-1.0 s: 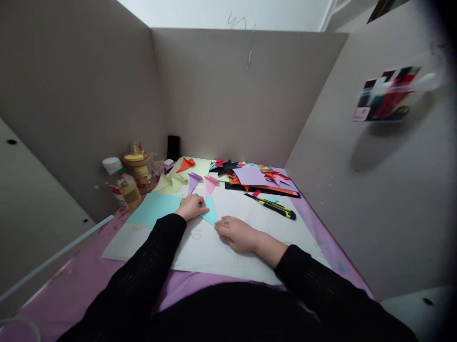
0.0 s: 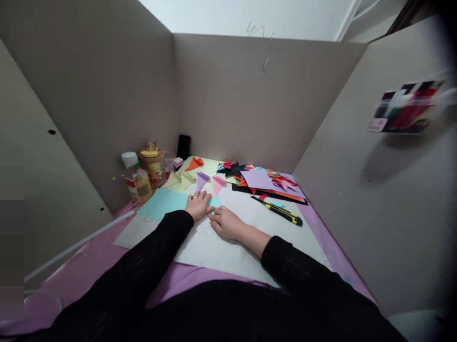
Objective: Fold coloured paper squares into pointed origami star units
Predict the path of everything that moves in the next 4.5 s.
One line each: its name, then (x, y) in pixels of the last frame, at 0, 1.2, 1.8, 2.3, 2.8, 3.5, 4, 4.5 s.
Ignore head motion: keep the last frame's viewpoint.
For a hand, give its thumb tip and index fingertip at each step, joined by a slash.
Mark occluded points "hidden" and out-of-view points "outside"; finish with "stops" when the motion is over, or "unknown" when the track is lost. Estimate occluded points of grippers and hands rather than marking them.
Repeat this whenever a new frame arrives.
light blue folded paper: (214, 203) (213, 206) (214, 209) (212, 209) (233, 191) (247, 186) (223, 194) (221, 194)
left hand: (214, 207)/(212, 195) (214, 234)/(219, 218) (211, 220)/(213, 211) (209, 220)/(210, 213) (232, 206)/(227, 207) (230, 210)/(229, 216) (226, 202)/(222, 194) (223, 198)/(219, 194)
right hand: (212, 222)/(211, 222) (225, 239)/(217, 228) (225, 235)/(221, 215) (215, 214)/(217, 209) (233, 200)/(238, 196) (236, 196)/(239, 200) (224, 207)/(228, 212) (221, 211)/(226, 216)

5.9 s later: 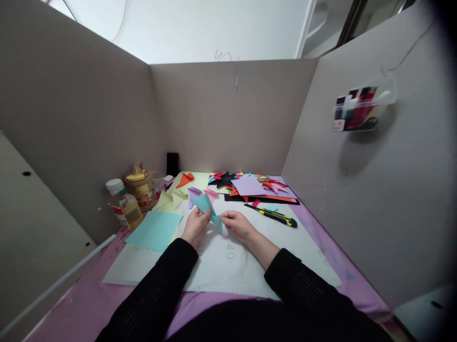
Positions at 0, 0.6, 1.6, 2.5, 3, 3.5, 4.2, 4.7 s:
light blue folded paper: (208, 208) (213, 208) (213, 207) (216, 214) (214, 214) (204, 206) (204, 206) (209, 208)
left hand: (213, 210)/(211, 207) (215, 212)/(213, 208) (216, 213)/(213, 208) (222, 219)/(220, 211) (218, 216)/(215, 211) (207, 208)/(204, 204) stops
right hand: (221, 220)/(221, 221) (221, 220)/(220, 218) (218, 223)/(221, 217) (225, 216)/(229, 209) (223, 219)/(227, 210) (216, 228)/(221, 215) (215, 232)/(217, 220) (216, 224)/(220, 220)

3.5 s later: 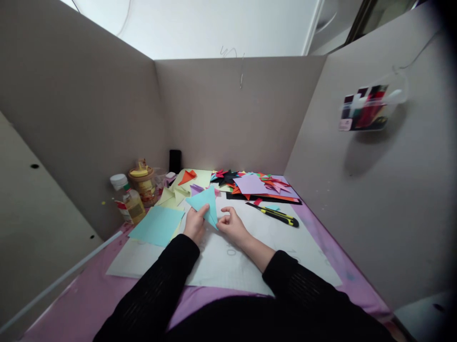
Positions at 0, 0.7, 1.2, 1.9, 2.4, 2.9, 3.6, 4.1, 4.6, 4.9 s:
light blue folded paper: (206, 203) (206, 203) (211, 205) (230, 200) (231, 202) (234, 199) (232, 200) (228, 202) (224, 203) (222, 205)
left hand: (209, 205)/(207, 201) (209, 205)/(206, 202) (212, 206)/(209, 202) (219, 210)/(215, 205) (219, 210)/(217, 209) (224, 217)/(226, 212) (223, 213)/(218, 211) (221, 212)/(218, 217) (217, 210)/(215, 215) (214, 208)/(213, 213)
right hand: (218, 225)/(223, 213) (216, 229)/(219, 217) (217, 221)/(221, 217) (225, 211)/(227, 209) (225, 209)/(226, 208) (227, 210)/(228, 207) (224, 212)/(225, 213) (221, 215)/(224, 218) (218, 220)/(219, 222) (219, 223)/(221, 223)

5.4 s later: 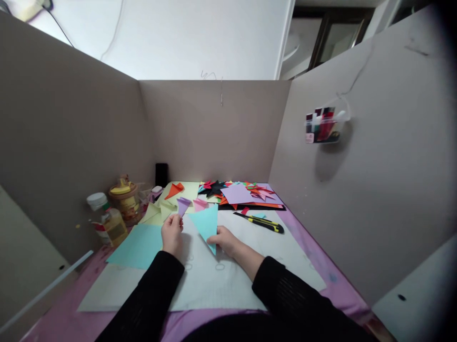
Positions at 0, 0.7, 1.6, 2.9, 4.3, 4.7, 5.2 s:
light blue folded paper: (206, 223) (215, 218) (227, 211) (224, 208) (200, 212) (197, 217) (199, 214)
left hand: (182, 215)/(182, 220) (209, 225)/(206, 233) (213, 234)/(211, 239) (211, 231)/(209, 236) (197, 218)/(193, 227) (176, 211)/(174, 216) (207, 226)/(203, 216)
right hand: (208, 241)/(209, 240) (210, 227)/(210, 226) (221, 216)/(223, 215) (211, 226)/(214, 229) (206, 238)/(211, 239) (209, 241)/(212, 242) (207, 237)/(212, 239)

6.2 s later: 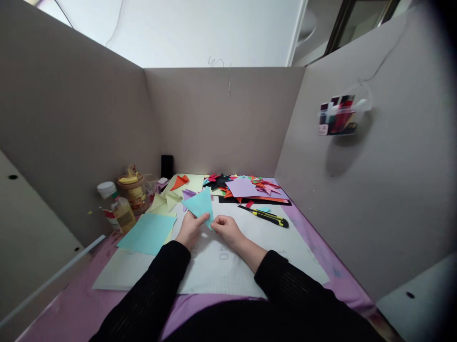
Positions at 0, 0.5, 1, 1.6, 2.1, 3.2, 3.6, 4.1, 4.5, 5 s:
light blue folded paper: (201, 204) (205, 207) (208, 210) (215, 219) (207, 208) (208, 214) (213, 210) (218, 208) (217, 206) (218, 203)
left hand: (209, 213)/(206, 206) (212, 218)/(209, 211) (216, 221)/(213, 212) (220, 229)/(216, 215) (211, 216)/(207, 211) (206, 214)/(205, 212) (205, 212)/(203, 203) (206, 218)/(209, 211) (207, 216)/(208, 212) (207, 214)/(202, 217)
right hand: (211, 224)/(217, 228) (215, 220)/(219, 224) (218, 215)/(221, 219) (230, 205)/(232, 208) (214, 218)/(217, 215) (221, 218)/(217, 214) (220, 217)/(218, 213) (223, 214)/(223, 211) (222, 214)/(224, 211) (223, 211)/(226, 211)

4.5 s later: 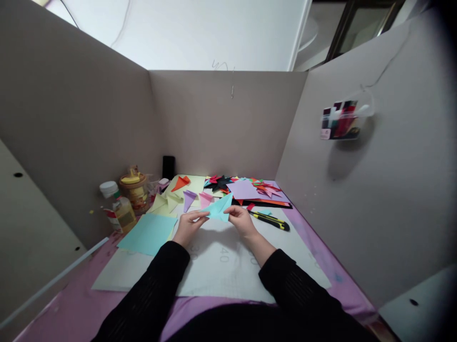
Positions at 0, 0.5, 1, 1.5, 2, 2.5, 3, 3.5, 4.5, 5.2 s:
left hand: (209, 218)/(210, 214) (208, 215)/(203, 218) (203, 211)/(195, 211) (216, 225)/(209, 211) (215, 221)/(211, 215) (215, 221)/(211, 215) (214, 221)/(209, 217) (206, 212)/(205, 212) (208, 216)/(206, 207) (201, 209)/(201, 209)
right hand: (224, 216)/(226, 213) (225, 212)/(227, 213) (232, 207)/(240, 207) (222, 215)/(229, 214) (220, 217)/(227, 213) (222, 215)/(230, 208) (229, 209)/(237, 206) (230, 209)/(236, 205) (226, 214)/(225, 205) (222, 215)/(223, 210)

